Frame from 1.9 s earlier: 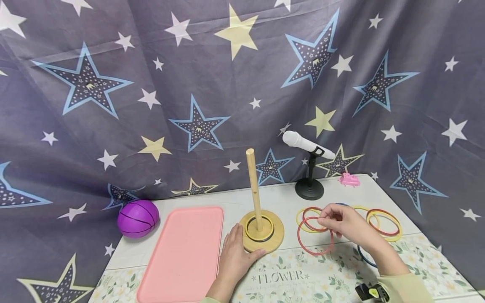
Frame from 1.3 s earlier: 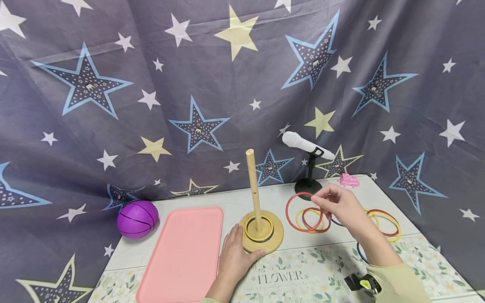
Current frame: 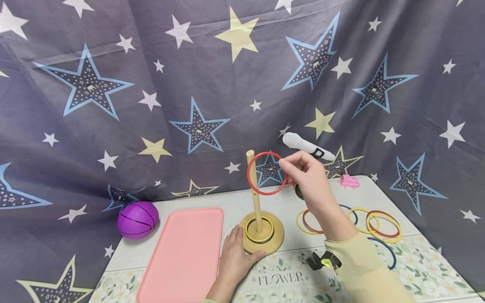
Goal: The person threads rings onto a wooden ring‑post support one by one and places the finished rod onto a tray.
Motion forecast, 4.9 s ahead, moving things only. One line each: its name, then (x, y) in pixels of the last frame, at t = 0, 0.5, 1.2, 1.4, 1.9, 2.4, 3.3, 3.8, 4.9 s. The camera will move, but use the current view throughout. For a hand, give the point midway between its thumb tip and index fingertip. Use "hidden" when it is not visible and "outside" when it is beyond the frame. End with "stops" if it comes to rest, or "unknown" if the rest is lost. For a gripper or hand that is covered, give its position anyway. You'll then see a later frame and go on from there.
red plastic ring: (268, 173) (257, 165) (253, 169) (253, 171) (254, 183) (257, 191) (260, 209) (259, 221) (259, 228)
right hand: (277, 162) (267, 157) (262, 162) (262, 165) (262, 175) (264, 184) (266, 202) (263, 211) (262, 218)

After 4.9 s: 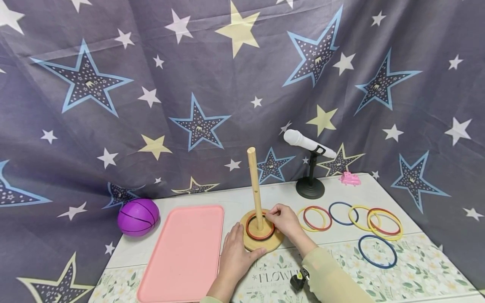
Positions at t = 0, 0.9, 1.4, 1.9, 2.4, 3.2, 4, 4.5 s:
right hand: (263, 215) (262, 216) (265, 213) (277, 207) (296, 202) (315, 203) (314, 206) (314, 209)

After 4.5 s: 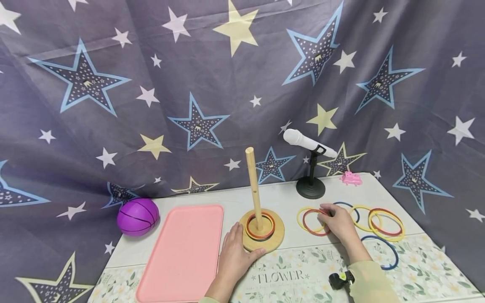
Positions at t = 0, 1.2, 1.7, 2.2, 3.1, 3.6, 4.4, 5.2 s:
red plastic ring: (317, 222) (314, 224) (310, 216) (307, 205) (302, 186) (298, 179) (276, 168) (258, 162)
right hand: (314, 209) (314, 211) (312, 205) (310, 194) (307, 177) (304, 170) (284, 157) (266, 152)

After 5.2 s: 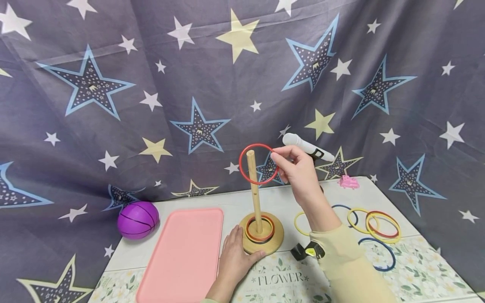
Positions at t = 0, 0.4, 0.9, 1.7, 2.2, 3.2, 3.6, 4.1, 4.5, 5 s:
red plastic ring: (259, 164) (255, 165) (254, 172) (255, 186) (258, 197) (260, 215) (260, 221) (259, 224) stops
right hand: (267, 154) (263, 156) (261, 163) (262, 178) (263, 188) (265, 206) (264, 213) (264, 216) stops

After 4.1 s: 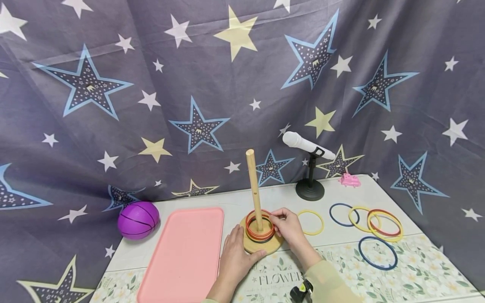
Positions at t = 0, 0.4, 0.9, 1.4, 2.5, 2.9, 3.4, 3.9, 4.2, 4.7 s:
right hand: (264, 216) (264, 218) (264, 218) (265, 218) (271, 213) (281, 208) (296, 204) (305, 202) (308, 204) (312, 207)

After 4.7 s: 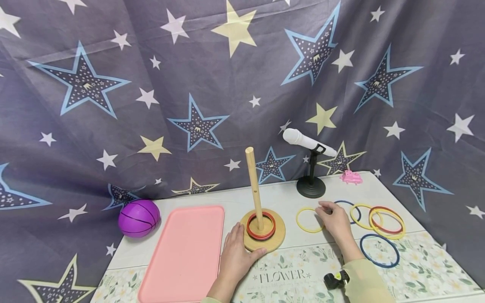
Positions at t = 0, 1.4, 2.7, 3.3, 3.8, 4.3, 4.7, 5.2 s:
yellow plastic ring: (310, 221) (309, 222) (308, 221) (306, 215) (301, 203) (295, 188) (288, 180) (274, 172)
right hand: (313, 205) (312, 213) (312, 212) (310, 206) (306, 194) (302, 180) (296, 170) (284, 161)

